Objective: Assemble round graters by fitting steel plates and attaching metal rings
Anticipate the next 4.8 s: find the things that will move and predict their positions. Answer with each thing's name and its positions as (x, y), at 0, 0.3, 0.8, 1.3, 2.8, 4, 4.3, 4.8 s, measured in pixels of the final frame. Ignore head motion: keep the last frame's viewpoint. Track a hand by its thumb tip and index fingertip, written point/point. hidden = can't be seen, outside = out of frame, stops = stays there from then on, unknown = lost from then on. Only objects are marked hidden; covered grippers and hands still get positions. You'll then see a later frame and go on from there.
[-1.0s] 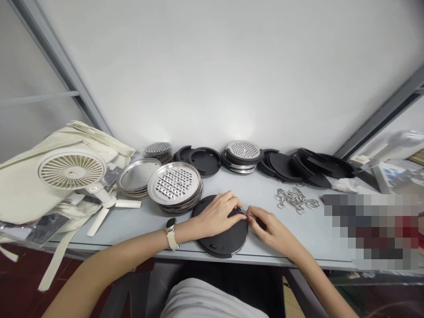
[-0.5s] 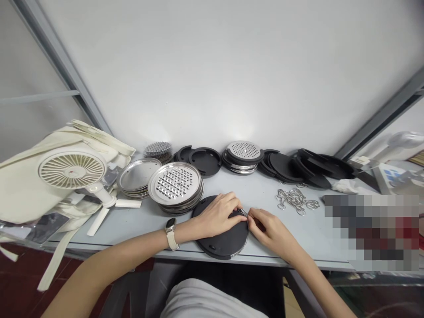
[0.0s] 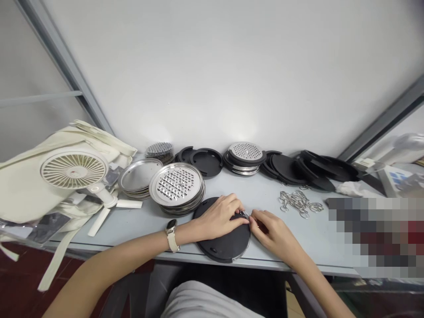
right hand: (251, 220)/(258, 230) (251, 219)/(258, 228) (251, 215)/(254, 228) (247, 213)/(250, 227) (250, 219)/(257, 231) (250, 219)/(255, 225) (250, 218)/(254, 226) (249, 216)/(247, 224)

